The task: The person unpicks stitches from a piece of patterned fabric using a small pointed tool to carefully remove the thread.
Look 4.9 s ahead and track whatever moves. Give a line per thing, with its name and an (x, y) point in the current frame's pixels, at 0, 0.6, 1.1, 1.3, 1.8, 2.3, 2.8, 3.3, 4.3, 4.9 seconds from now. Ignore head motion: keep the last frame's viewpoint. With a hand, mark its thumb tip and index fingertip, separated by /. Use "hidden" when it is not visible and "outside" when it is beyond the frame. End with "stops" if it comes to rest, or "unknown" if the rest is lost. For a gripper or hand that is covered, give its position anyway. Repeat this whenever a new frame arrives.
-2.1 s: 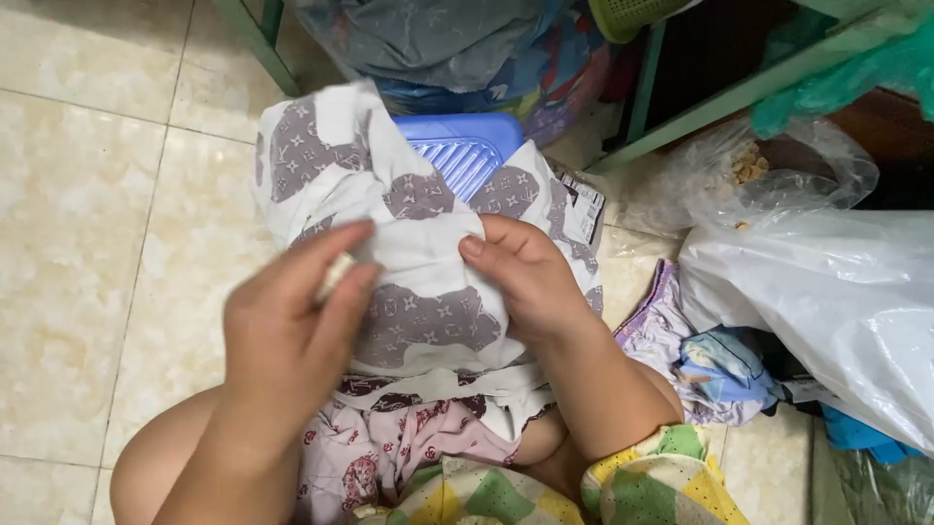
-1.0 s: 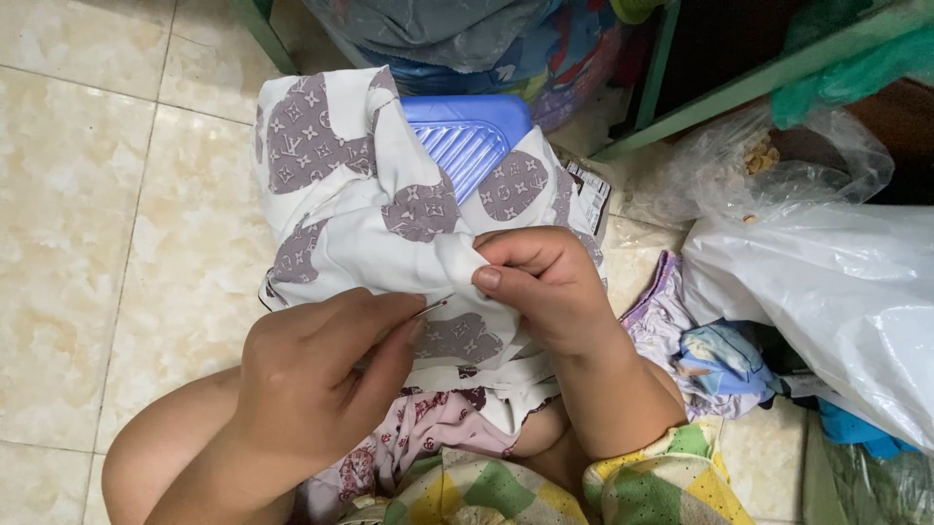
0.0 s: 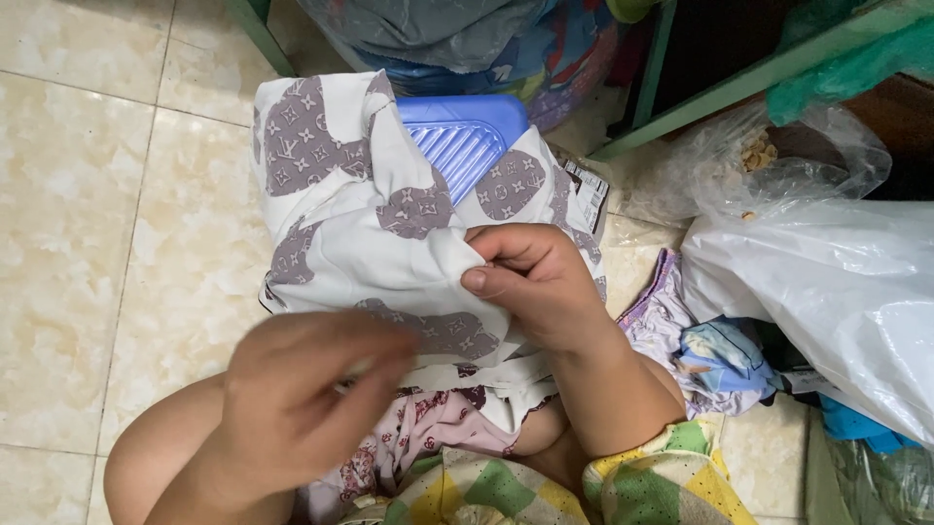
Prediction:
white fabric with gray monogram patches: (419, 255) (418, 256) (417, 284) (412, 264) (412, 263) stops
seam ripper with cream handle: (365, 372) (399, 307) (382, 353) (383, 318) (390, 309) (390, 304) (389, 304) (371, 308) (376, 315) (376, 301)
left hand: (395, 367)/(409, 349) (396, 323)/(408, 299) (403, 364)/(419, 344) (402, 329)/(412, 304) (393, 325)/(402, 297) (393, 314)/(402, 290) (395, 314)/(400, 290) (388, 314)/(393, 286) (392, 321)/(394, 297) (394, 300)/(400, 278)
right hand: (471, 284)/(463, 271) (470, 284)/(463, 280) (473, 304)/(455, 282) (460, 309)/(441, 276) (468, 285)/(448, 261) (468, 288)/(448, 261) (467, 288)/(447, 261) (474, 280)/(451, 261) (470, 279)/(449, 258) (474, 274)/(451, 253)

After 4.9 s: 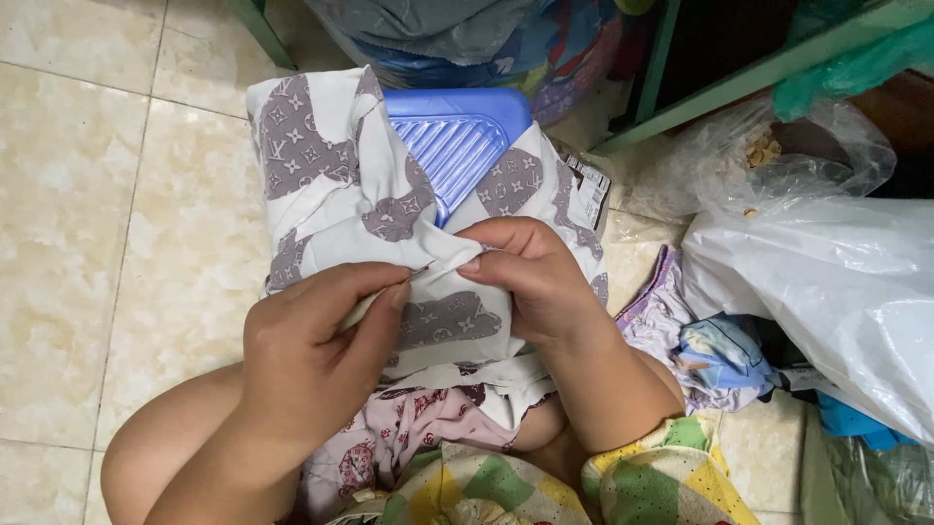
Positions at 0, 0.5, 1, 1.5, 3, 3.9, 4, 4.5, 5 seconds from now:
white fabric with gray monogram patches: (409, 252) (410, 252) (410, 253) (409, 250) (411, 248) (416, 274) (417, 288) (432, 251) (426, 252)
seam ripper with cream handle: (376, 296) (371, 298) (377, 294) (370, 292) (373, 287) (340, 253) (363, 264) (360, 283) (403, 296)
left hand: (395, 295)/(400, 274) (388, 299)/(397, 277) (399, 297)/(408, 275) (390, 294)/(399, 275) (393, 286)/(405, 270) (351, 242)/(371, 218) (365, 249)/(389, 223) (392, 287)/(391, 242) (415, 303)/(415, 275)
right hand: (475, 270)/(452, 248) (476, 268)/(457, 244) (476, 270)/(454, 248) (482, 266)/(456, 241) (480, 268)/(454, 242) (469, 310)/(435, 279) (438, 352)/(416, 293) (477, 263)/(457, 263) (492, 283)/(457, 268)

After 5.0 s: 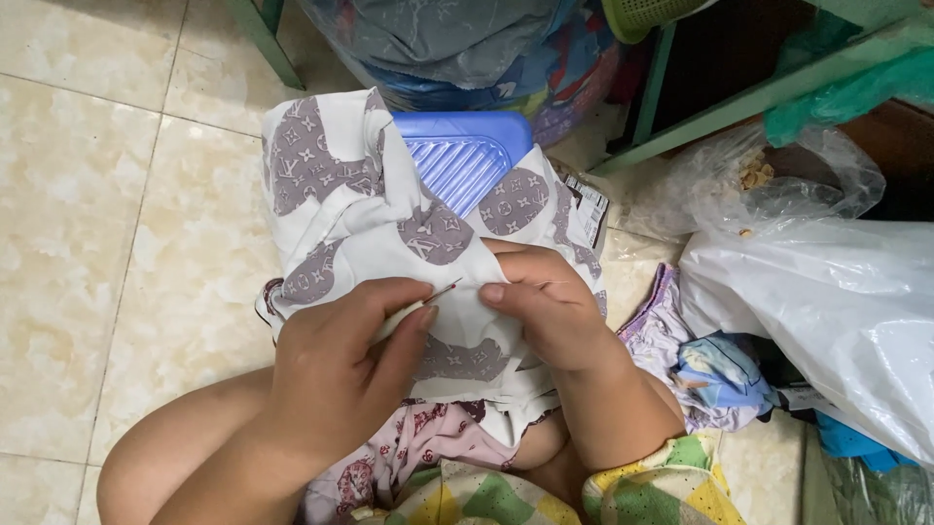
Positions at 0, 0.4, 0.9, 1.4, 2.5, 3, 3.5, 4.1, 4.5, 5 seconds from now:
white fabric with gray monogram patches: (430, 268) (430, 271) (429, 278) (429, 272) (428, 274) (427, 273) (428, 272) (427, 281) (427, 278) (421, 300)
seam ripper with cream handle: (410, 311) (413, 310) (419, 326) (395, 313) (385, 366) (396, 312) (397, 311) (356, 281) (332, 263) (235, 257)
left hand: (421, 318)/(422, 291) (426, 316)/(423, 296) (437, 331)/(438, 313) (409, 322)/(412, 304) (413, 370)/(433, 362) (410, 316)/(416, 299) (413, 316)/(416, 298) (446, 369)/(457, 351) (366, 264)/(354, 198) (257, 222)/(244, 205)
right hand: (494, 298)/(460, 284) (492, 300)/(458, 288) (496, 289)/(465, 293) (496, 273)/(475, 261) (487, 282)/(473, 263) (486, 288)/(469, 275) (485, 286)/(469, 274) (470, 289)/(453, 282) (475, 273)/(452, 257) (455, 297)/(444, 295)

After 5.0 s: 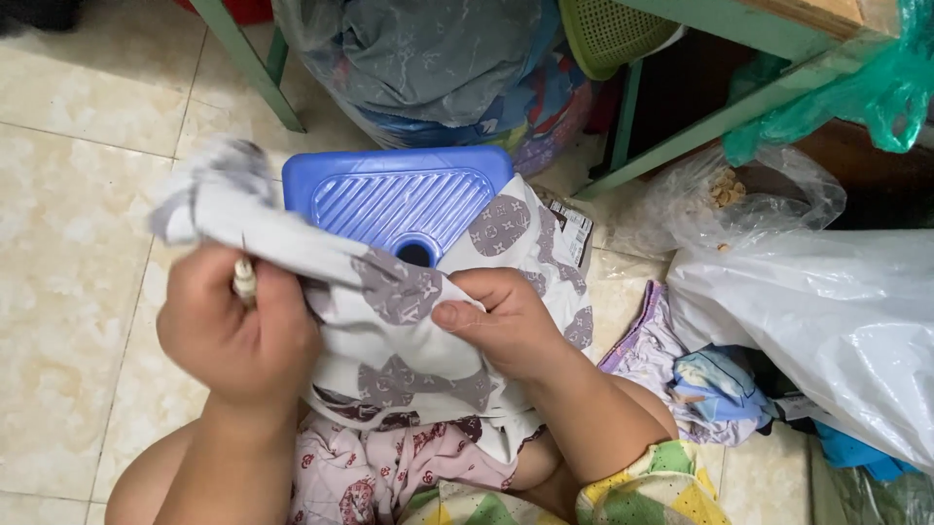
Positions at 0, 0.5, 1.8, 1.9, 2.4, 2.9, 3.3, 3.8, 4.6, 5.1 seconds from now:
white fabric with gray monogram patches: (409, 318) (419, 299) (419, 289) stops
seam ripper with cream handle: (245, 281) hidden (400, 322) (400, 322) (394, 333) (393, 322) (368, 343) (389, 319) (389, 319) (375, 336)
left hand: (265, 252)/(254, 237) (358, 298)/(351, 264) (405, 331)/(408, 303) (404, 331)/(406, 303) (406, 342)/(408, 319) (404, 329)/(406, 307) (391, 344)/(396, 323) (403, 324)/(402, 303) (404, 324)/(404, 303) (397, 333)/(402, 317)
right hand: (440, 316)/(431, 314) (459, 289)/(451, 282) (466, 298)/(446, 287) (465, 299)/(445, 288) (468, 295)/(453, 276) (457, 301)/(437, 292) (464, 292)/(449, 275) (462, 298)/(447, 283) (461, 300)/(450, 283) (462, 293)/(448, 276)

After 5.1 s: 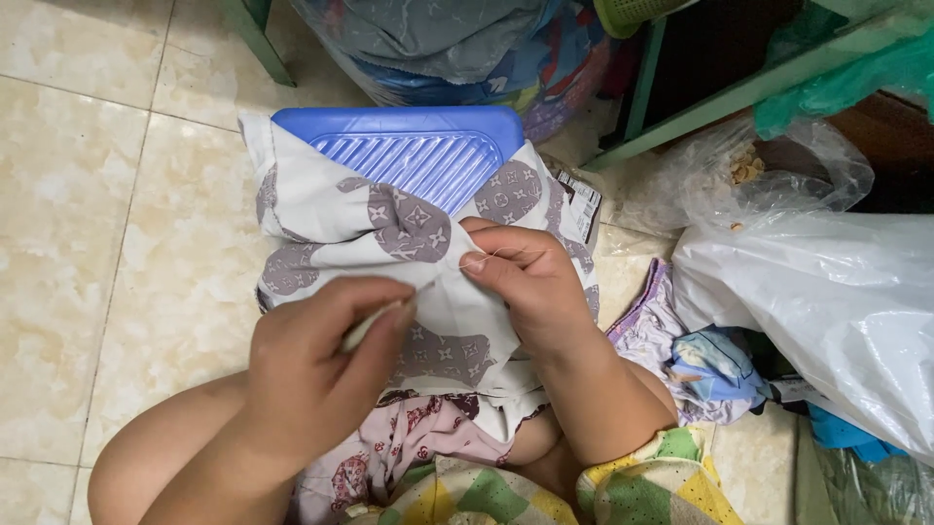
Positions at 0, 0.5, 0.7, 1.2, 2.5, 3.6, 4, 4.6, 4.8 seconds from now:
seam ripper with cream handle: (375, 318) (390, 296) (389, 298) (395, 316) (382, 295) (379, 295) (377, 339) (374, 297) (375, 297)
left hand: (400, 315)/(407, 297) (406, 298)/(409, 277) (405, 300)/(408, 279) (413, 319)/(423, 300) (400, 298)/(403, 277) (399, 296)/(405, 275) (412, 341)/(415, 320) (396, 295)/(402, 277) (397, 295)/(403, 277)

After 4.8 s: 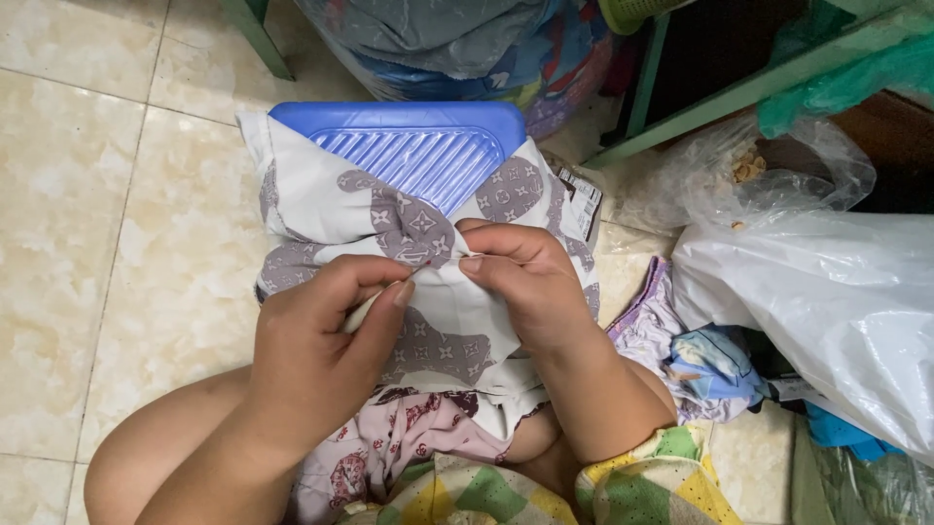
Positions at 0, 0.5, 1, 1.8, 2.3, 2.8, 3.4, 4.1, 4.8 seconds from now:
white fabric with gray monogram patches: (423, 260) (426, 264) (428, 263) (428, 263) (429, 285) (420, 273) (430, 275) stops
seam ripper with cream handle: (376, 296) (358, 328) (374, 295) (372, 296) (389, 335) (383, 327) (344, 236) (297, 243) (382, 291)
left hand: (398, 294)/(404, 276) (395, 317)/(405, 298) (398, 291)/(404, 276) (398, 292)/(407, 277) (415, 343)/(422, 319) (418, 326)/(430, 306) (369, 245)/(383, 228) (344, 225)/(311, 172) (397, 294)/(403, 271)
right hand: (471, 270)/(456, 248) (475, 266)/(455, 242) (472, 269)/(453, 252) (472, 269)/(453, 249) (467, 275)/(450, 268) (468, 271)/(443, 256) (485, 252)/(466, 254) (469, 264)/(443, 250) (489, 257)/(459, 247)

